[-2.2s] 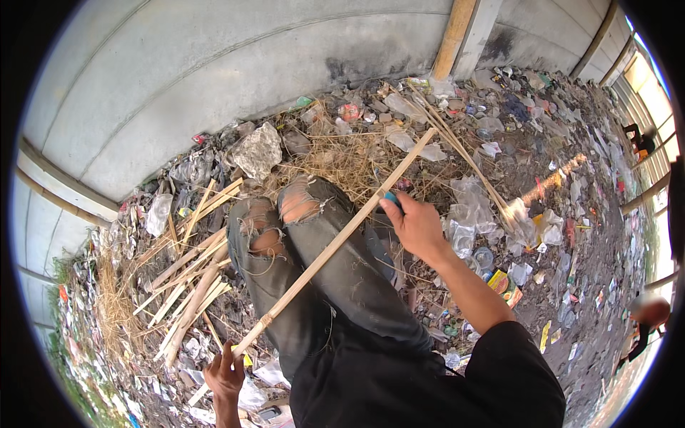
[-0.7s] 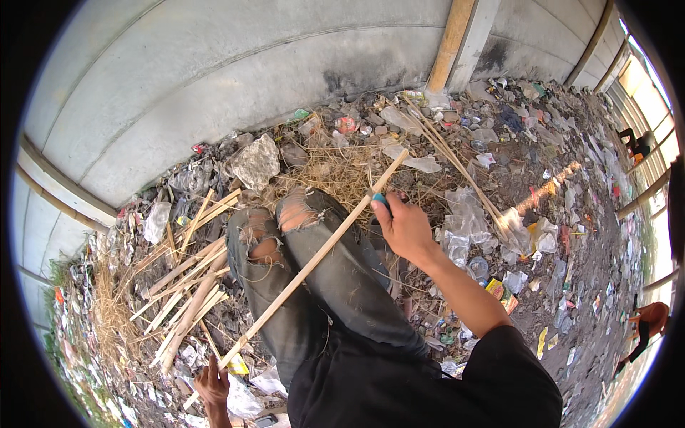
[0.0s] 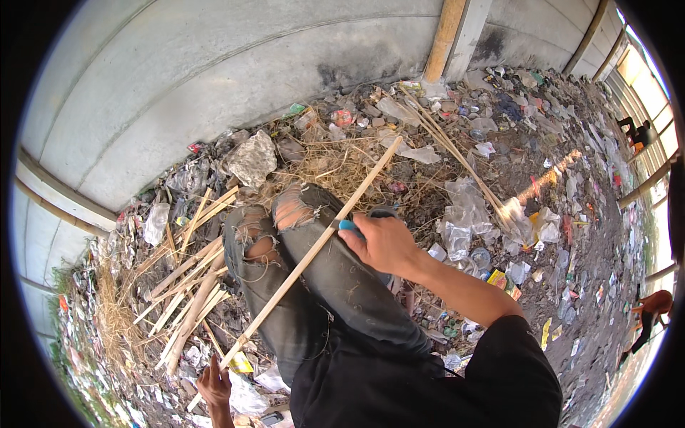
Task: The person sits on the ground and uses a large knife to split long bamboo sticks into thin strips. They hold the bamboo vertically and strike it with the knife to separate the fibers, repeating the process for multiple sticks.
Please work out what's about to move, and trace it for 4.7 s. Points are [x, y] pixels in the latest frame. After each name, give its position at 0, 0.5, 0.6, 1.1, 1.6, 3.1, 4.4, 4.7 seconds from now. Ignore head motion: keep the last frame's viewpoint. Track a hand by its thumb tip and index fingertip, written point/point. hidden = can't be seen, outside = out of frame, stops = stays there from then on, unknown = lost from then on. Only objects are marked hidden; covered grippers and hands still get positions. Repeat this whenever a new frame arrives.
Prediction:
long flat bamboo strip: [295, 274] [294, 276] [297, 273] [297, 276] [305, 268] [314, 269] [301, 272] [294, 281]
small blue utility knife: [347, 226] [352, 238] [334, 264] [377, 191] [381, 184] [379, 230] [346, 226] [443, 125]
left hand: [222, 366]/[209, 353] [221, 369]/[208, 356] [222, 367]/[208, 354] [225, 366]/[210, 354] [233, 359]/[218, 346] [240, 363]/[230, 350] [223, 367]/[217, 356] [218, 371]/[213, 364]
right hand: [346, 232]/[363, 227] [349, 244]/[367, 241] [333, 272]/[355, 266] [373, 197]/[385, 203] [377, 188]/[390, 197] [372, 238]/[388, 239] [343, 232]/[359, 227] [435, 128]/[432, 144]

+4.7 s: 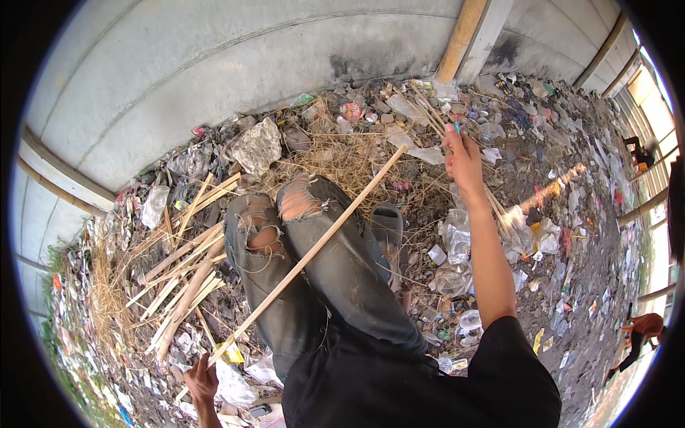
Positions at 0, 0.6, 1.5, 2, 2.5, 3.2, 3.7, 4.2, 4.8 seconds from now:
long flat bamboo strip: [292, 274] [295, 269] [305, 259] [309, 255] [324, 237] [332, 227] [341, 220] [340, 224] [260, 196]
small blue utility knife: [456, 127] [375, 201] [372, 191] [361, 197] [380, 161] [365, 170] [341, 247] [356, 211] [432, 232]
left hand: [209, 361]/[205, 354] [215, 354]/[213, 352] [240, 337]/[235, 351] [246, 333]/[237, 346] [274, 310]/[264, 325] [312, 275]/[299, 295] [322, 263]/[311, 281] [321, 267]/[309, 285] [238, 266]/[252, 285]
right hand: [448, 129]/[443, 146] [345, 206]/[359, 214] [365, 200]/[374, 211] [361, 201]/[372, 214] [383, 161]/[388, 183] [371, 171]/[375, 189] [335, 235]/[356, 256] [342, 220]/[357, 223] [424, 238]/[433, 239]

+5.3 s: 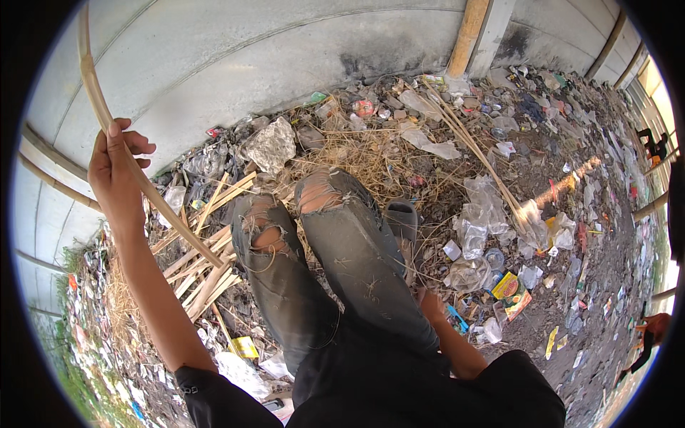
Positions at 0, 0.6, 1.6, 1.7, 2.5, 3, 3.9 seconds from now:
long flat bamboo strip: [105, 118] [228, 58] [254, 85] [254, 81] [213, 100] [232, 103] [217, 96]
large wooden-handled knife: [414, 285] [470, 270] [344, 108] [336, 119] [286, 179] [299, 185] [309, 170]
left hand: [115, 127]/[131, 121] [222, 11]/[228, 17] [305, 167]/[309, 162] [306, 167]/[310, 163] [189, 60]/[221, 67] [190, 55]/[222, 87] [153, 46]/[196, 73]
right hand: [417, 297]/[424, 292] [475, 278]/[474, 281] [372, 184]/[384, 168] [358, 187]/[370, 166] [326, 228]/[328, 189] [341, 244]/[345, 206] [340, 240]/[344, 199]

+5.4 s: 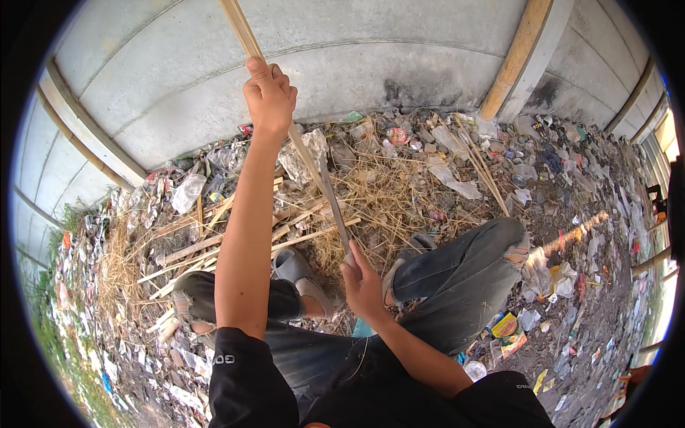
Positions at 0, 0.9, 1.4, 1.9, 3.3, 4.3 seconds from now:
long flat bamboo strip: [279, 105] [219, 130] [219, 131] [274, 110] [271, 97] [293, 106]
large wooden-handled knife: [337, 216] [318, 203] [283, 173] [370, 163] [376, 207] [383, 177]
left hand: [242, 58]/[264, 93] [129, 104]/[179, 113] [148, 105]/[205, 123] [250, 78]/[279, 112] [241, 66]/[272, 96] [259, 54]/[283, 91]
right hand: [351, 265]/[365, 239] [328, 273]/[331, 246] [308, 264]/[321, 218] [361, 253]/[377, 213] [382, 253]/[390, 229] [384, 256]/[398, 222]

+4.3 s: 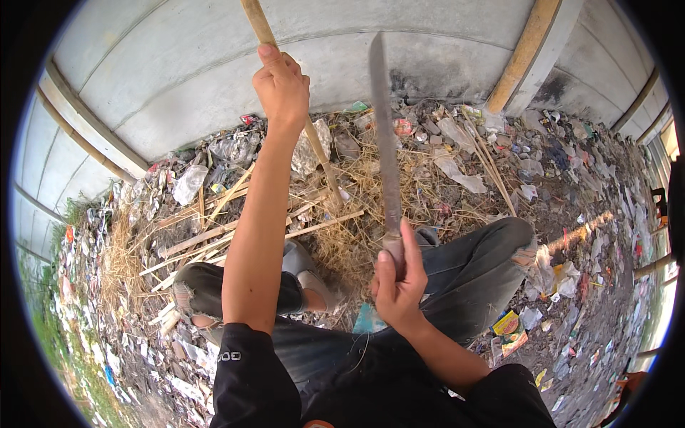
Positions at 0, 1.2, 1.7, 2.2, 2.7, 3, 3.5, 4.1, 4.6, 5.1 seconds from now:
long flat bamboo strip: [293, 96] [261, 86] [267, 110] [261, 113] [250, 116] [263, 119] [257, 112] [248, 109] [251, 104] [275, 101]
large wooden-handled knife: [389, 171] [393, 218] [408, 150] [368, 224] [378, 207] [423, 178] [342, 192] [347, 213] [363, 239] [355, 221]
left hand: [257, 42]/[283, 80] [216, 41]/[248, 79] [223, 44]/[254, 86] [216, 56]/[248, 97] [205, 69]/[238, 102] [210, 68]/[246, 99] [203, 71]/[238, 102] [199, 77]/[230, 110] [216, 65]/[242, 102] [248, 60]/[261, 103]
right hand: [387, 254]/[403, 219] [394, 257]/[402, 233] [422, 220]/[430, 174] [392, 264]/[392, 236] [398, 260]/[400, 227] [391, 273]/[411, 230] [381, 274]/[396, 234] [381, 265]/[386, 230] [382, 269]/[386, 240] [392, 278]/[400, 239]

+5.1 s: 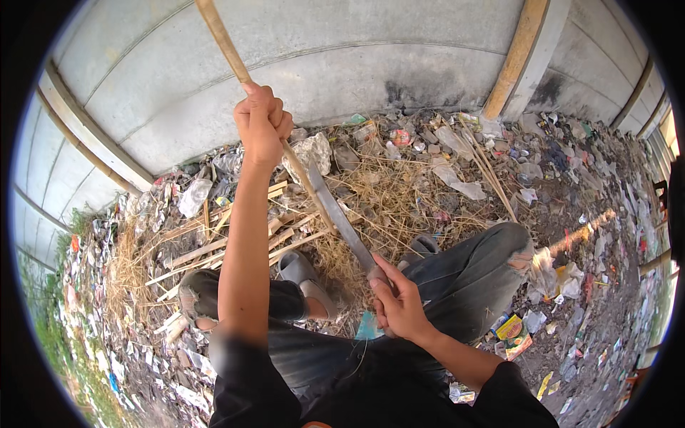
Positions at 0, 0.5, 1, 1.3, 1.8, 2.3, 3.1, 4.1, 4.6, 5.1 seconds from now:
long flat bamboo strip: [270, 120] [271, 118] [273, 123] [259, 126] [234, 128] [248, 131] [254, 132] [259, 131] [258, 138] [269, 140]
large wooden-handled knife: [347, 229] [365, 235] [373, 246] [476, 151] [393, 194] [344, 220] [346, 244] [381, 206] [380, 211] [391, 202]
left hand: [244, 83]/[257, 121] [239, 82]/[263, 115] [232, 87]/[261, 114] [219, 91]/[246, 117] [209, 94]/[225, 123] [227, 102]/[246, 118] [222, 87]/[249, 116] [224, 78]/[248, 97] [224, 81]/[243, 100] [245, 87]/[257, 100]
right hand: [384, 281]/[391, 245] [392, 266]/[392, 236] [390, 267]/[391, 240] [430, 241]/[461, 192] [397, 248]/[407, 216] [361, 288]/[368, 250] [362, 281]/[365, 257] [393, 260]/[397, 230] [396, 269]/[400, 234] [401, 272]/[408, 232]

